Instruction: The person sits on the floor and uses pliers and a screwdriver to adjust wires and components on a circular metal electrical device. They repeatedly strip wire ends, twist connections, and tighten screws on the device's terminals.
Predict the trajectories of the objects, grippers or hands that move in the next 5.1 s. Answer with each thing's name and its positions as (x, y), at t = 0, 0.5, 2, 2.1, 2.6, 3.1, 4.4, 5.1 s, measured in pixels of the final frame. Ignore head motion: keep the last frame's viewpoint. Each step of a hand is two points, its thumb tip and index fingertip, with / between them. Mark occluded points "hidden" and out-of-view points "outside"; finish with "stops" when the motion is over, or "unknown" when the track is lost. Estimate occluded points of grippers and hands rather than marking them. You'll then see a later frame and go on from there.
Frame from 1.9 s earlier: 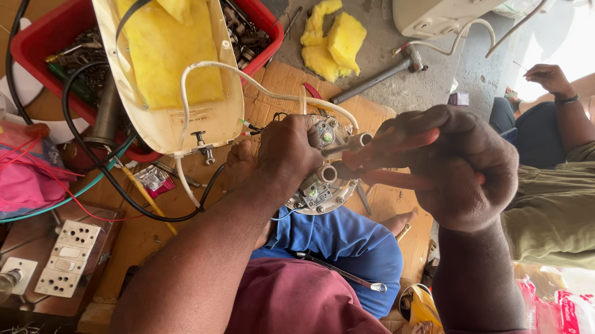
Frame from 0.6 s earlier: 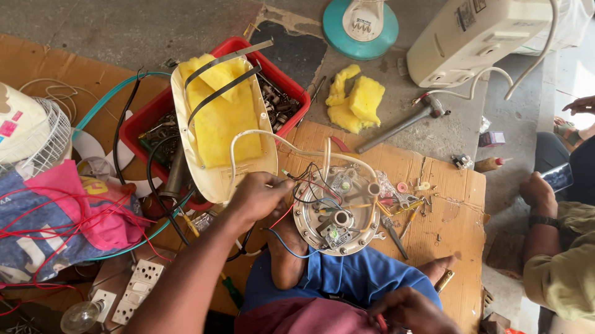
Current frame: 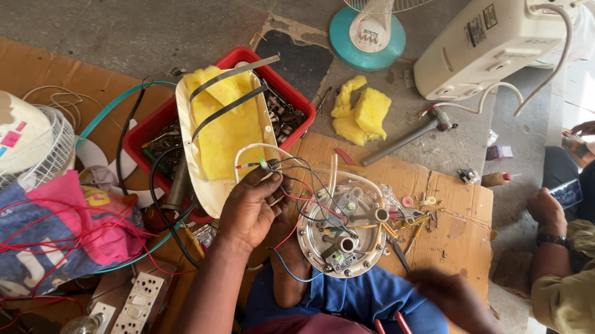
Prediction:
circular metal heater assembly with wires: (342, 230) (350, 239) (352, 221) (351, 221) (347, 224) (338, 225) (359, 226) (353, 225)
left hand: (277, 178)/(276, 168) (351, 171)/(353, 165) (325, 191)/(325, 180) (321, 195)/(322, 191) (298, 205)/(300, 198) (319, 197)/(315, 177) (364, 219)/(371, 201) (348, 212)/(347, 205)
right hand: (415, 286)/(405, 276) (361, 176)/(359, 155) (379, 185)/(372, 179) (380, 181)/(371, 182) (394, 189)/(385, 183) (333, 202)/(325, 179) (389, 184)/(376, 172) (382, 190)/(376, 184)

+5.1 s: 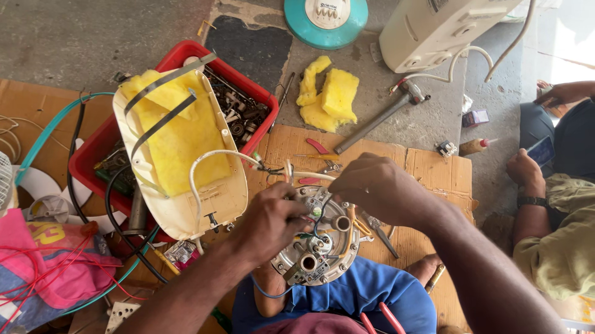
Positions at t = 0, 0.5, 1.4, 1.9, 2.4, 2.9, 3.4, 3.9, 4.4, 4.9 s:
circular metal heater assembly with wires: (314, 238) (316, 236) (318, 225) (317, 213) (317, 223) (317, 232) (311, 238) (314, 228) (312, 232) (315, 235)
yellow-handled screwdriver: hidden hidden (395, 196) (395, 196) (395, 196) (395, 196) (395, 196) (397, 201) (398, 206) (406, 169)
left hand: (309, 221)/(308, 214) (287, 236)/(289, 228) (296, 227)/(293, 210) (312, 237)/(304, 215) (307, 238)/(293, 236) (320, 227)/(307, 209) (309, 191)/(315, 179) (304, 189)/(319, 183) (317, 188)/(325, 182) (323, 188)/(331, 179)
right hand: (340, 198)/(332, 193) (347, 188)/(333, 180) (340, 194)/(334, 186) (343, 202)/(342, 197) (340, 213)/(335, 205) (332, 204)/(326, 195) (325, 193)/(318, 181) (401, 182)/(401, 194) (410, 190)/(410, 189) (414, 181)/(433, 148)

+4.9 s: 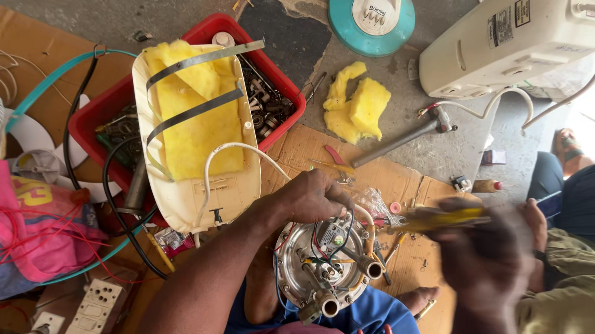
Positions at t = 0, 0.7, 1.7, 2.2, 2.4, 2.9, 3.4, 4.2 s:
yellow-handled screwdriver: (442, 220) (366, 221) (361, 224) (441, 213) (418, 199) hidden hidden hidden
left hand: (342, 214)/(350, 206) (346, 218)/(352, 210) (344, 217)/(349, 210) (335, 213)/(341, 202) (318, 242)/(314, 218) (348, 284)/(335, 267) (309, 275)/(299, 262) (289, 285)/(276, 276)
right hand: (449, 237)/(482, 210) (381, 242)/(383, 219) (380, 234)/(384, 217) (441, 234)/(471, 203) (415, 198)/(409, 179) (340, 202)/(341, 202) (355, 239)/(351, 228) (349, 246)/(349, 238)

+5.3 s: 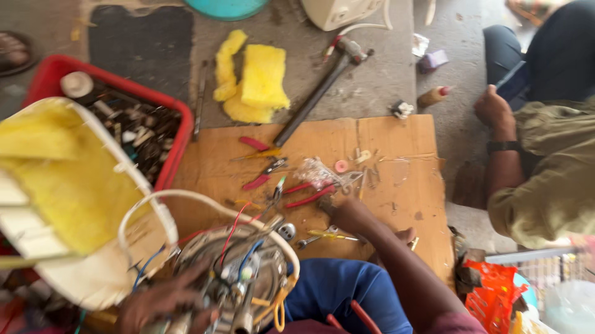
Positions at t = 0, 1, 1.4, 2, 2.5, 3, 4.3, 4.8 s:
circular metal heater assembly with wires: (232, 276) (220, 303) (237, 302) (237, 297) (244, 291) (242, 293) hidden hidden
yellow-handled screwdriver: (261, 154) (365, 155) (273, 255) (252, 287) (259, 266) (249, 284) hidden hidden
left hand: (211, 303)/(205, 297) outside/(193, 306) (253, 259)/(252, 242) (250, 255)/(251, 248) stops
right hand: (325, 219)/(330, 219) (392, 146)/(395, 114) (288, 262)/(277, 235) (272, 303)/(261, 280) (276, 269)/(271, 249) (276, 293)/(260, 278) unknown

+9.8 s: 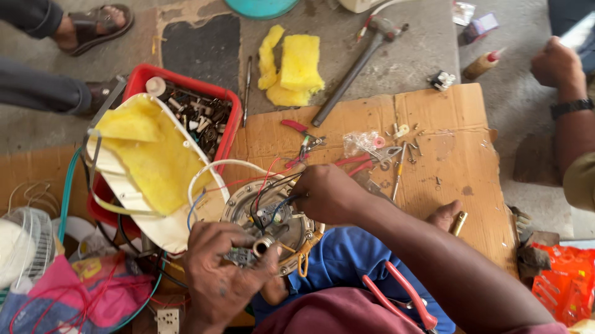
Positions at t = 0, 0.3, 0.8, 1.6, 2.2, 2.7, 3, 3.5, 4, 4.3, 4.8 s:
circular metal heater assembly with wires: (270, 226) (255, 221) (245, 212) (247, 209) (245, 213) (244, 216) (246, 217) (250, 219) (276, 231) (277, 231) (279, 224)
left hand: (276, 254)/(257, 249) (238, 244)/(219, 237) (210, 240)/(193, 231) (208, 237)/(193, 230) (207, 237)/(192, 231) (210, 239)/(194, 233) (214, 239)/(197, 233) (232, 237)/(214, 234) (290, 263)/(259, 233) (291, 185)/(287, 173) (296, 172)/(303, 170)
right hand: (297, 205)/(290, 199) (282, 204)/(277, 191) (266, 203)/(265, 193) (257, 191)/(260, 184) (264, 200)/(264, 191) (262, 198)/(266, 192) (260, 198)/(269, 192) (265, 193)/(274, 186) (295, 188)/(303, 176) (297, 185)/(296, 175) (344, 165)/(327, 131)

